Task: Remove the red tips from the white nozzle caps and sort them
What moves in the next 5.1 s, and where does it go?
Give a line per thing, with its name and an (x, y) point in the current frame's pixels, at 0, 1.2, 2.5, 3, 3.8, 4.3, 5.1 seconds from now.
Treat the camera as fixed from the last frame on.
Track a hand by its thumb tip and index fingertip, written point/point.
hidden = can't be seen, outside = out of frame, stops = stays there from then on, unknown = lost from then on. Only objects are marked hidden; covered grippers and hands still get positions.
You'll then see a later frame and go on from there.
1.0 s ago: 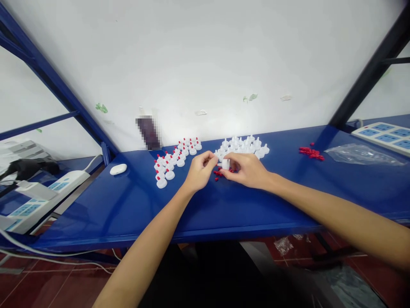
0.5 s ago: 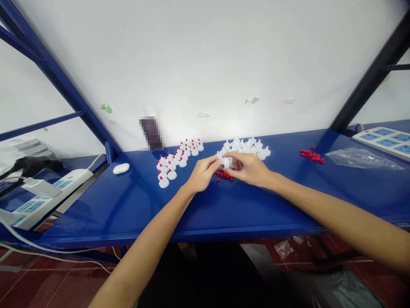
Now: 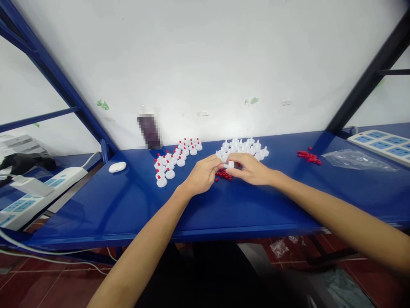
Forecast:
white nozzle cap: (229, 165) (226, 166) (241, 161) (239, 163) hidden hidden hidden
white nozzle cap: (181, 162) (181, 162) hidden hidden (203, 160) (207, 167) (207, 168)
left hand: (222, 165)/(221, 173) (221, 172)/(219, 173) (201, 163)/(204, 163) (195, 163)/(195, 156) (201, 159)/(205, 151) (206, 159)/(210, 157) (205, 160)/(210, 159)
right hand: (224, 170)/(232, 172) (224, 174)/(229, 177) (237, 158)/(238, 159) (239, 161)/(236, 162) (233, 164)/(232, 168) (238, 171)/(237, 172) (239, 171)/(234, 174)

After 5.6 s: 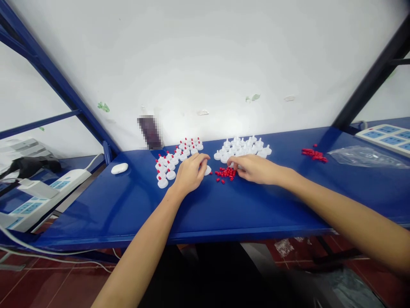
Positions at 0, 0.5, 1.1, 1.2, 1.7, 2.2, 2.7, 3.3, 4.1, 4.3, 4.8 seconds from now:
white nozzle cap: (208, 170) (222, 172) (233, 171) (232, 173) (226, 166) (227, 171) (223, 172) (244, 142) (255, 156) (252, 163) (252, 165)
left hand: (205, 162)/(210, 160) (217, 168)/(224, 162) (222, 173)/(221, 178) (224, 173)/(221, 181) (218, 163)/(210, 176) (219, 174)/(218, 180) (218, 175)/(215, 176) (205, 165)/(208, 168) (213, 173)/(218, 172) (209, 169)/(213, 168) (201, 167)/(203, 158)
right hand: (240, 169)/(228, 167) (216, 180)/(216, 173) (226, 161)/(238, 177) (229, 161)/(238, 177) (229, 167)/(222, 163) (223, 176)/(229, 175) (219, 174)/(228, 183) (243, 148)/(239, 140) (253, 159)/(255, 158) (256, 164)/(254, 165) (242, 158)/(244, 161)

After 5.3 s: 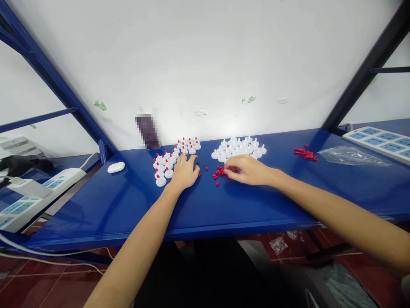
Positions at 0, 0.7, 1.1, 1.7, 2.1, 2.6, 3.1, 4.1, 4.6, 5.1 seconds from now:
left hand: (197, 166)/(197, 158) (203, 163)/(203, 161) (201, 175)/(203, 176) (211, 170)/(212, 172) (213, 174)/(216, 174) (207, 169)/(209, 167) (208, 170)/(211, 168) (201, 158)/(202, 161) (195, 155)/(193, 161) (190, 157)/(189, 153)
right hand: (226, 171)/(227, 175) (220, 185)/(218, 185) (223, 173)/(222, 174) (223, 179)/(220, 181) (224, 177)/(221, 178) (223, 177)/(215, 173) (223, 174)/(211, 166) (223, 180)/(209, 171) (222, 180)/(209, 169) (221, 173)/(215, 175)

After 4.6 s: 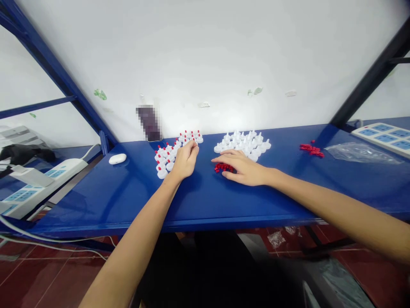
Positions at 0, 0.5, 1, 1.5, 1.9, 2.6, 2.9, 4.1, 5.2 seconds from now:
white nozzle cap: hidden (192, 151) (226, 156) (230, 149) (232, 145) (234, 142) (236, 142) (226, 152) (222, 159)
small red tip: hidden hidden (220, 155) (221, 149) (224, 144) (226, 142) (227, 141) (218, 152) hidden
left hand: (197, 147)/(195, 153) (191, 150)/(190, 146) (221, 156)/(223, 154) (219, 159)/(220, 149) (205, 151)/(200, 166) (209, 155)/(209, 162) (207, 157)/(209, 154) (219, 157)/(223, 152) (215, 162)/(214, 162)
right hand: (224, 174)/(212, 162) (223, 167)/(218, 169) (223, 162)/(219, 153) (228, 153)/(226, 153) (229, 148)/(228, 146) (231, 146)/(229, 146) (232, 146)/(230, 142) (225, 159)/(221, 148) (222, 164)/(218, 156)

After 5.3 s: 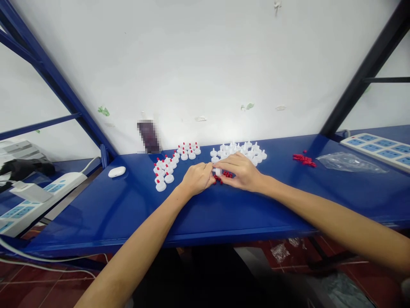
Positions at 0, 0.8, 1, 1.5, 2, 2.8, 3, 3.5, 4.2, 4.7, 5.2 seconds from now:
white nozzle cap: (218, 171) (234, 159) (231, 163) (226, 166) (224, 165) (230, 161) (228, 158) (227, 158) (227, 158) (227, 158) hidden
white nozzle cap: hidden hidden hidden hidden hidden hidden hidden hidden hidden (206, 157) (229, 160)
left hand: (208, 173)/(209, 172) (211, 174)/(213, 173) (205, 168)/(209, 166) (214, 159)/(212, 155) (213, 154)/(212, 149) (221, 161)/(215, 166) (219, 159)/(217, 160) (216, 155)/(217, 158) (205, 159)/(207, 155) (203, 155)/(208, 154) (226, 157)/(229, 159)
right hand: (222, 174)/(215, 170) (229, 161)/(228, 155) (228, 164)/(227, 163) (229, 165)/(224, 159) (229, 157)/(224, 158) (237, 167)/(233, 168) (237, 163)/(232, 165) (237, 161)/(232, 164) (245, 155)/(249, 163) (238, 157)/(239, 163) (227, 164)/(228, 165)

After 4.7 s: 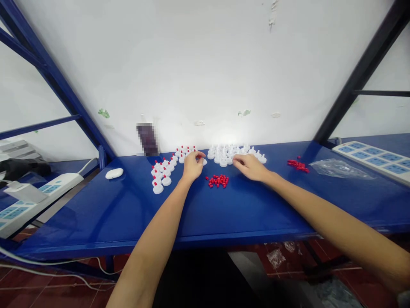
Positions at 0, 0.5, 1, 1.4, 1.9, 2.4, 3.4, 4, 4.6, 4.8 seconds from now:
white nozzle cap: (203, 161) (226, 164) (230, 164) (234, 164) (225, 162) (230, 162) (227, 163) stops
left hand: (201, 159)/(205, 157) (223, 162)/(226, 163) (224, 166)/(226, 165) (227, 167)/(227, 172) (221, 163)/(219, 172) (224, 164)/(224, 169) (223, 165)/(222, 169) (220, 169)/(223, 166) (224, 171)/(224, 170) (223, 171)/(223, 170)
right hand: (234, 161)/(235, 167) (223, 168)/(224, 169) (228, 155)/(229, 160) (230, 153)/(230, 159) (225, 167)/(226, 158) (231, 157)/(227, 158) (229, 159)/(224, 162) (225, 169)/(220, 162) (227, 167)/(222, 161) (225, 166)/(220, 162)

